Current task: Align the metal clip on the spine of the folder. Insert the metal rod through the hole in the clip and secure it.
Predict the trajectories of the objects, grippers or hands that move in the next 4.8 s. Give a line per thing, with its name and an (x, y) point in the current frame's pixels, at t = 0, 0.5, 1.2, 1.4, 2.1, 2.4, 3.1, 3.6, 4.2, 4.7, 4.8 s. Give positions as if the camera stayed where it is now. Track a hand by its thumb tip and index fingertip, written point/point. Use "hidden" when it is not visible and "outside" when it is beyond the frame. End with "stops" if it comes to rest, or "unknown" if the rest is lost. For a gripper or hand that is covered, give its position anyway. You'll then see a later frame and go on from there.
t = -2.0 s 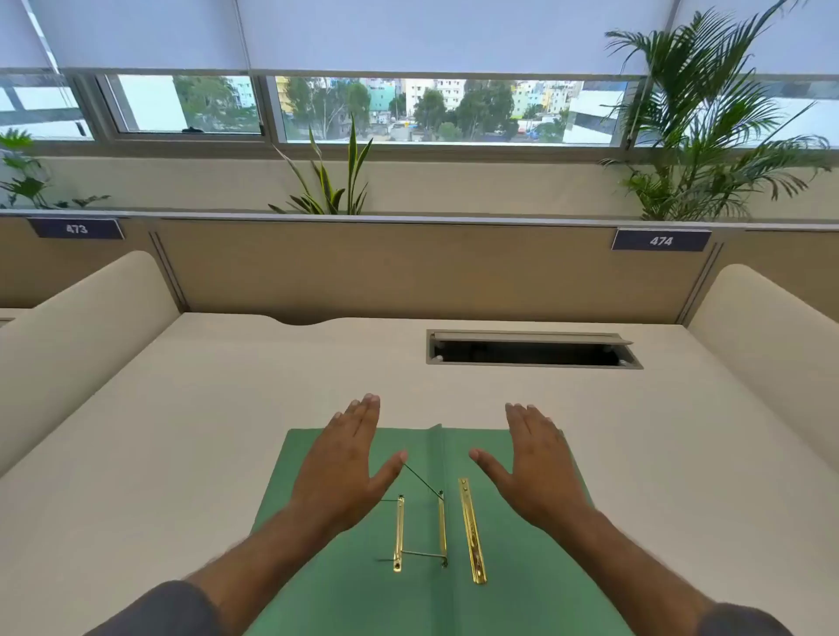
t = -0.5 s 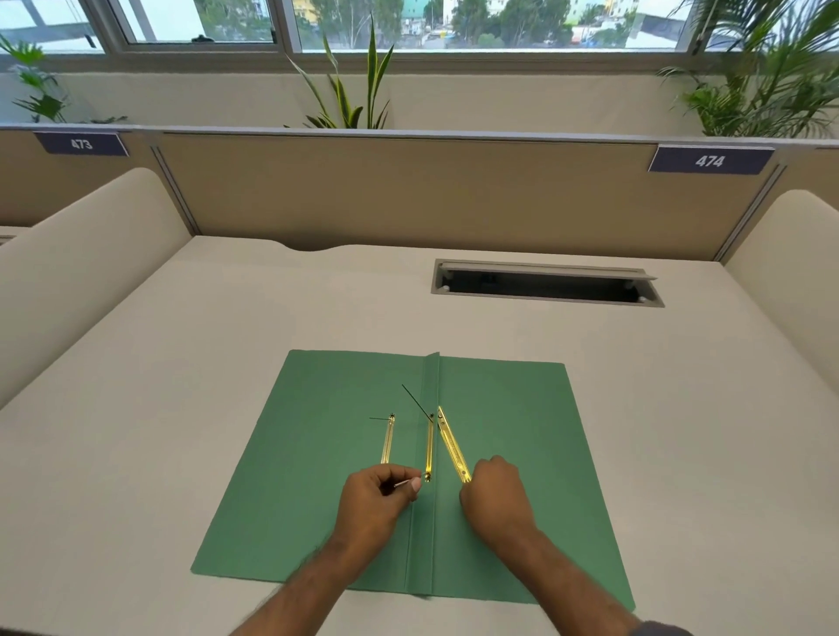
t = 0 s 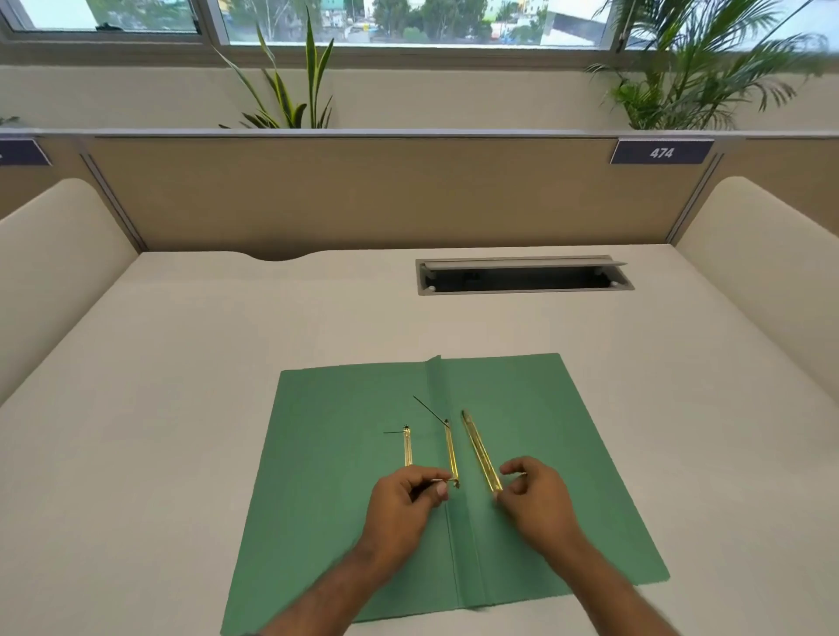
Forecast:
gold metal clip bar: (481, 454) (479, 424) (450, 429) (450, 434) (436, 453) (435, 457) (436, 458) (436, 459) (448, 465) (448, 456) (452, 455)
thin metal spring rod: (439, 480) (461, 460) hidden hidden (439, 478) (439, 488) stops
thin metal spring rod: (430, 409) (430, 409) (430, 409) (430, 409) (430, 409) (427, 412) (454, 410) (445, 426) (449, 423) (450, 408) (450, 408)
left hand: (440, 487)/(451, 477) (456, 465)/(465, 458) (453, 466)/(467, 463) (450, 479)/(470, 465) (428, 455)/(443, 451) (428, 461)/(441, 459) (429, 457)/(444, 457) (430, 458)/(444, 455) (440, 460)/(451, 460) (448, 460)/(444, 457) (450, 461)/(443, 454)
right hand: (502, 495)/(501, 476) (490, 473)/(482, 468) (471, 471)/(464, 468) (471, 480)/(466, 477) (454, 411)/(444, 390) (425, 411)/(414, 410) (455, 409)/(440, 426) (442, 435)/(437, 446) (451, 436)/(436, 434) (466, 450)/(458, 429) (467, 457)/(460, 438)

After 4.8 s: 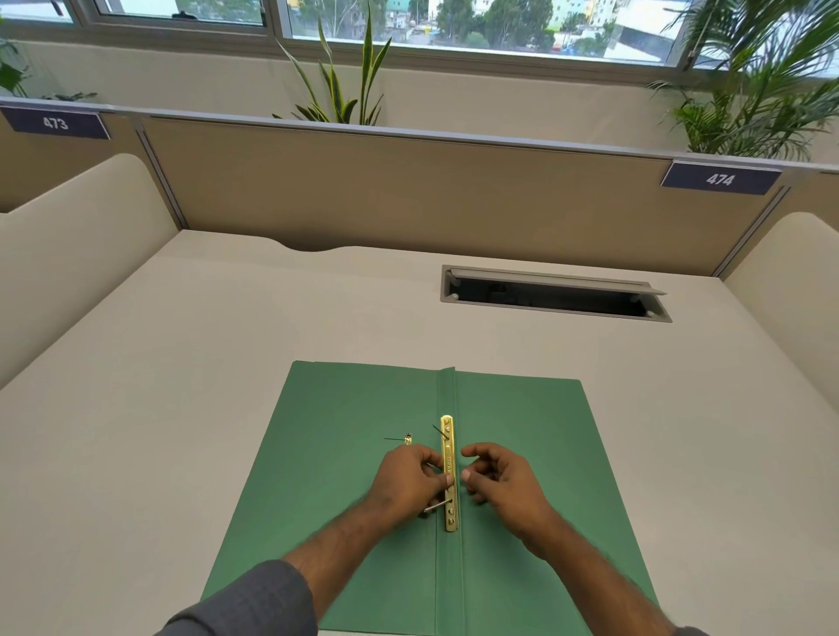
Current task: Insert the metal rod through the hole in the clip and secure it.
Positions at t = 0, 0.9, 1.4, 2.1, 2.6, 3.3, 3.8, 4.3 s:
thin metal spring rod: (437, 504) (482, 489) (473, 501) (458, 550) (444, 550) stops
thin metal spring rod: (440, 431) (440, 431) (440, 431) (440, 431) (440, 431) (454, 424) stops
left hand: (448, 478)/(442, 469) (457, 476)/(457, 448) (460, 504)/(454, 446) (458, 505)/(453, 445) (457, 505)/(454, 445) (457, 507)/(453, 447) (456, 508)/(447, 425) (456, 509)/(448, 424)
right hand: (466, 477)/(461, 456) (471, 488)/(474, 501) (456, 507)/(460, 517) (448, 559)/(464, 543) (466, 507)/(458, 495) (470, 415)/(469, 415) (469, 436)/(468, 441) (473, 434)/(474, 447)

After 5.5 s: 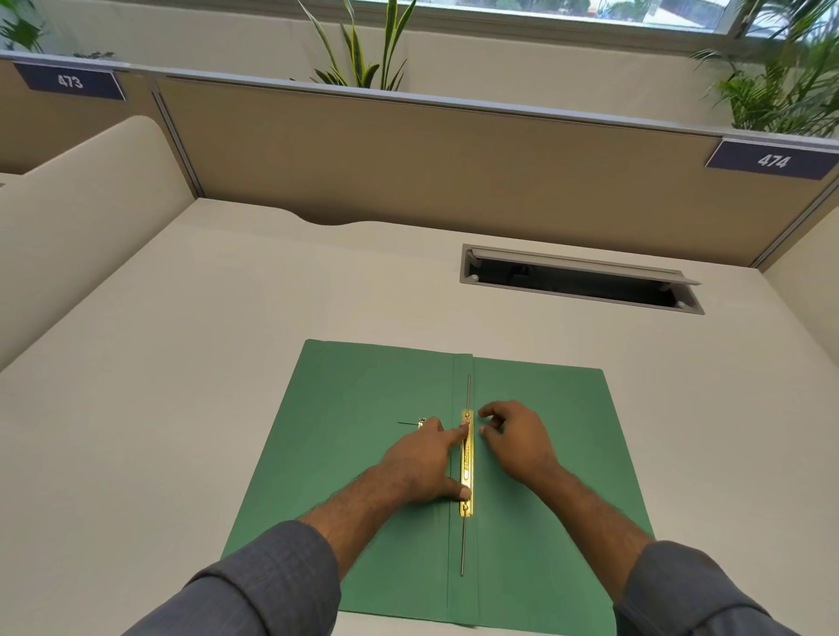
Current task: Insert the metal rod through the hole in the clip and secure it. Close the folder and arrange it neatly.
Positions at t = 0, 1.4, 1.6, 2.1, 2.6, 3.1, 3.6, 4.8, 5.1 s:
green cardboard folder: (454, 480) (459, 458) (460, 456) (461, 457) (532, 457) (531, 457) (490, 465) (450, 362) (415, 314)
gold metal clip bar: (467, 463) (470, 440) (474, 437) (457, 438) hidden hidden hidden hidden hidden
left hand: (471, 494)/(465, 420) (314, 443)/(267, 438) (291, 434)/(276, 441) (347, 311)/(366, 349) (458, 459)/(447, 444) (455, 467)/(424, 448) (439, 472)/(397, 454) (365, 415)/(369, 360) (334, 371)/(339, 326)
right hand: (483, 425)/(480, 411) (477, 457)/(480, 441) (482, 453)/(484, 438) (464, 455)/(459, 454) (616, 403)/(530, 417) (608, 439)/(596, 426) (545, 495)/(565, 457) (514, 406)/(519, 365) (485, 367)/(481, 327)

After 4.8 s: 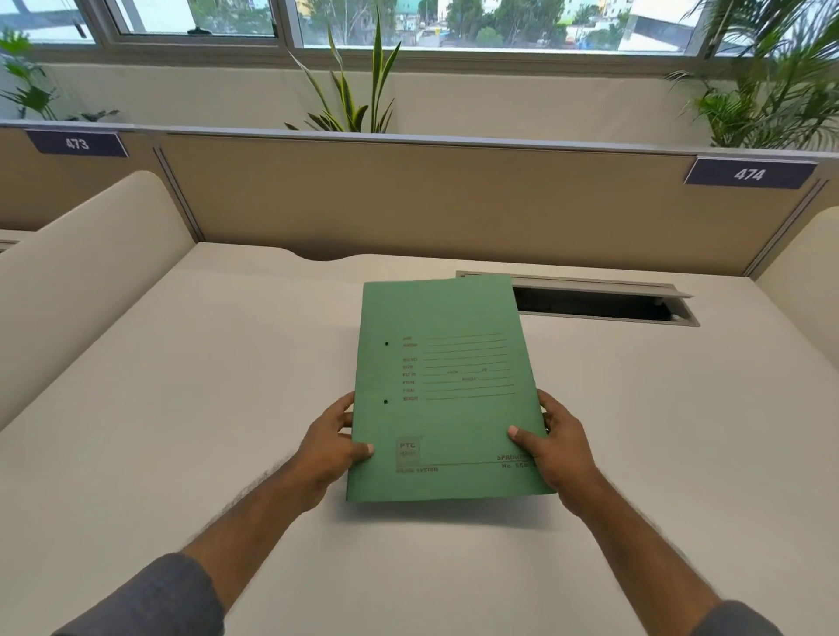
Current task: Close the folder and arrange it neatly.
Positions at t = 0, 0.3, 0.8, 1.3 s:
green cardboard folder: (446, 391) (410, 345) (390, 330) (394, 328)
left hand: (365, 449)/(366, 393) (333, 406)/(336, 360) (317, 367)/(327, 340) (335, 366)/(329, 343)
right hand: (512, 431)/(515, 390) (482, 393)/(474, 354) (452, 367)/(455, 338) (439, 374)/(450, 351)

